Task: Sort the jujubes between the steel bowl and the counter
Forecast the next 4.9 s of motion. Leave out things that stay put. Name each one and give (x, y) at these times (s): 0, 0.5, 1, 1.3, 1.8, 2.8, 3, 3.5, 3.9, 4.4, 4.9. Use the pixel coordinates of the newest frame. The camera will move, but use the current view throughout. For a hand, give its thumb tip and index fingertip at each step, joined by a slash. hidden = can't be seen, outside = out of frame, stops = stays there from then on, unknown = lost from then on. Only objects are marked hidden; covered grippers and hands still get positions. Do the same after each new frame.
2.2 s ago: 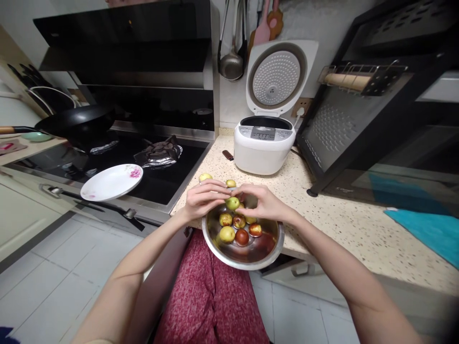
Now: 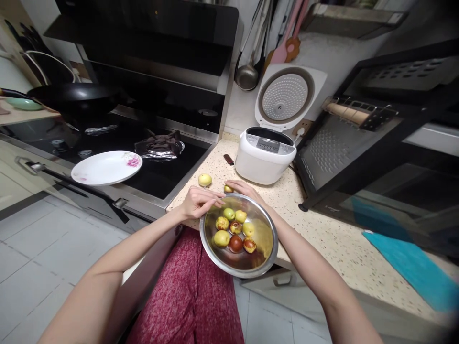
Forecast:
steel bowl: (239, 235) (238, 236) (237, 235) (237, 234) (238, 232) (253, 239) (255, 240) (255, 240) (254, 239) (253, 239) (243, 222)
oval yellow-green jujube: (228, 188) (244, 181) (248, 233) (242, 235) (234, 235) (220, 233) stops
red-brown jujube with yellow patch: hidden hidden hidden hidden hidden (220, 199) (220, 199) (220, 197) (220, 200) (225, 188) (253, 206)
left hand: (215, 202)/(222, 210) (214, 200)/(222, 210) (214, 201)/(220, 210) (214, 200)/(220, 210) (209, 211)/(220, 215) (240, 283)/(246, 273) (239, 282)/(245, 273) (237, 280)/(245, 271) (238, 279)/(246, 270) (238, 276)/(246, 268) (230, 251)/(240, 247)
right hand: (230, 203)/(225, 185) (244, 187)/(237, 178) (255, 238)/(240, 229) (254, 235)/(234, 231) (248, 234)/(237, 234) (235, 193)/(230, 190) (224, 197)/(222, 194) (225, 201)/(218, 200) (224, 202)/(216, 203) (224, 195)/(220, 193) (255, 211)/(244, 210)

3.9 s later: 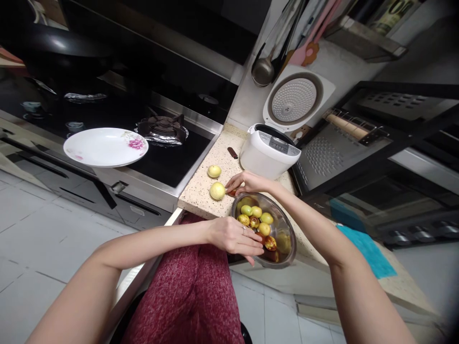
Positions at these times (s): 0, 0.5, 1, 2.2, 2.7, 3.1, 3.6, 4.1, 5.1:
steel bowl: (264, 229) (264, 229) (256, 215) (252, 208) (252, 209) (251, 210) (265, 212) stops
red-brown jujube with yellow patch: (232, 192) (240, 181) (268, 201) (263, 214) stops
large yellow-green fruit: (214, 172) (214, 172) (214, 172) (214, 172) (215, 171) (217, 172) (247, 185) (255, 198) (252, 197)
left hand: (252, 263)/(259, 256) (253, 261)/(260, 254) (246, 239)/(256, 236) (217, 177)/(222, 165) (220, 174)/(223, 165) (221, 175)/(225, 168) (249, 194)/(259, 181) (253, 203)/(266, 201) (221, 196)/(226, 184)
right hand: (234, 195)/(227, 195) (239, 188)/(233, 186) (270, 205)/(259, 204) (266, 202)/(261, 202) (265, 178)/(258, 177) (259, 187)/(251, 184) (258, 198)/(257, 180) (258, 209)/(260, 188) (254, 205)/(247, 189)

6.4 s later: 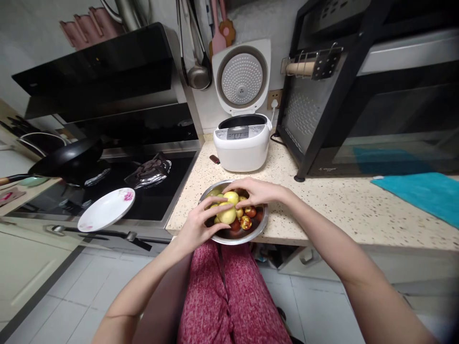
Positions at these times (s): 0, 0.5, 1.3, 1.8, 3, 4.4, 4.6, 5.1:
steel bowl: (233, 212) (233, 212) (233, 212) (232, 213) (229, 198) (210, 181) (214, 179) (218, 176)
large pale yellow fruit: (227, 213) (227, 211) (224, 191) stops
left hand: (229, 225)/(234, 206) (226, 220)/(230, 207) (199, 201)/(209, 192) (206, 230)/(222, 203) (215, 219)/(208, 187) (217, 204)/(196, 174) (217, 203)/(199, 176) (220, 202)/(213, 174)
right hand: (235, 209)/(223, 195) (236, 203)/(220, 189) (239, 208)/(222, 189) (236, 189)/(230, 178) (241, 185)/(258, 191) (215, 162)/(221, 161) (217, 158)/(222, 158) (220, 156)/(225, 157)

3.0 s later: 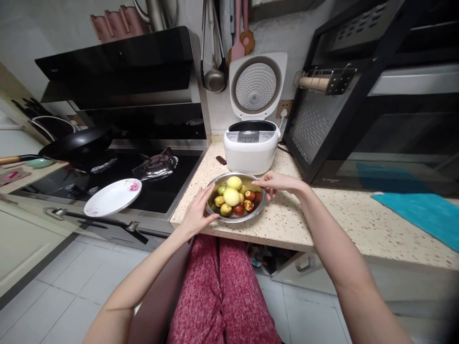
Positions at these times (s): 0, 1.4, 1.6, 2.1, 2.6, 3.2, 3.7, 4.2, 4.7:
steel bowl: (235, 198) (219, 180) (223, 178) (227, 176) (233, 174) (236, 176) (262, 180) (290, 215) (275, 257)
left hand: (220, 216)/(215, 185) (222, 203)/(204, 172) (222, 202)/(206, 174) (226, 201)/(220, 174) (229, 202)/(225, 181) (228, 202)/(224, 182) (227, 206)/(224, 182) (216, 197)/(220, 181) (203, 234)/(213, 222)
right hand: (248, 186)/(263, 194) (225, 162)/(231, 162) (227, 159)/(233, 159) (230, 157)/(235, 158) (234, 155)/(237, 157) (239, 156)/(240, 161) (274, 164)/(285, 171) (312, 206)/(330, 224) (300, 247)/(308, 262)

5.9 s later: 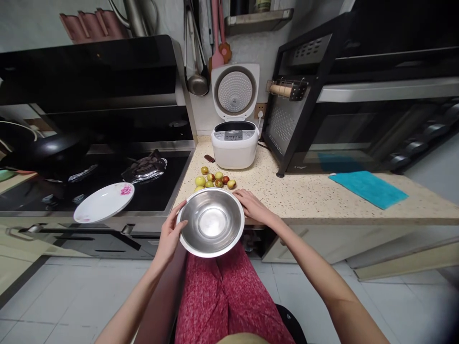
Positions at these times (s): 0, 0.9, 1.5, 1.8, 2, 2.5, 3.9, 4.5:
steel bowl: (211, 223) (238, 208) stops
round red-brown jujube: hidden (223, 186) (227, 197) (227, 196) (228, 198) (222, 204) stops
mottled yellow-red jujube: (232, 183) hidden hidden (237, 196) (236, 196) (238, 198) (235, 201) (235, 201)
left hand: (188, 219)/(186, 202) (213, 204)/(220, 196) (221, 228)/(225, 217) stops
right hand: (235, 204)/(225, 198) (225, 194)/(214, 191) (231, 206)/(222, 206) (233, 207)/(223, 205) (235, 205)/(224, 202) (233, 211)/(219, 206) (208, 171)/(201, 171) (209, 170)/(202, 172)

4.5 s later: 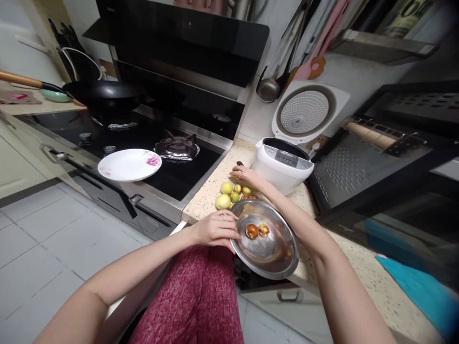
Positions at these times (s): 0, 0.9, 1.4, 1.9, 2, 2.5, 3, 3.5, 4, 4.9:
steel bowl: (263, 239) (264, 239) (260, 252) (260, 252) (259, 252) (255, 253) stops
round yellow speckled jujube: (234, 176) (268, 224) (268, 236) stops
oval yellow-brown jujube: hidden hidden hidden (261, 206) (261, 206) (265, 204) (265, 216) (257, 232) stops
left hand: (238, 255)/(241, 241) (237, 257)/(241, 243) (239, 282)/(236, 264) (231, 275)/(240, 253) (230, 272)/(239, 251) (226, 277)/(230, 253) (227, 283)/(229, 257) (226, 287)/(228, 256) (228, 283)/(229, 258) (228, 282)/(227, 258)
right hand: (238, 178)/(230, 177) (260, 230)/(253, 222) (264, 219)/(258, 213) (263, 209)/(258, 205) (262, 210)/(258, 205) (261, 209)/(259, 202) (266, 222)/(259, 213) (258, 236)/(247, 230) (261, 225)/(253, 221) (257, 206)/(250, 198)

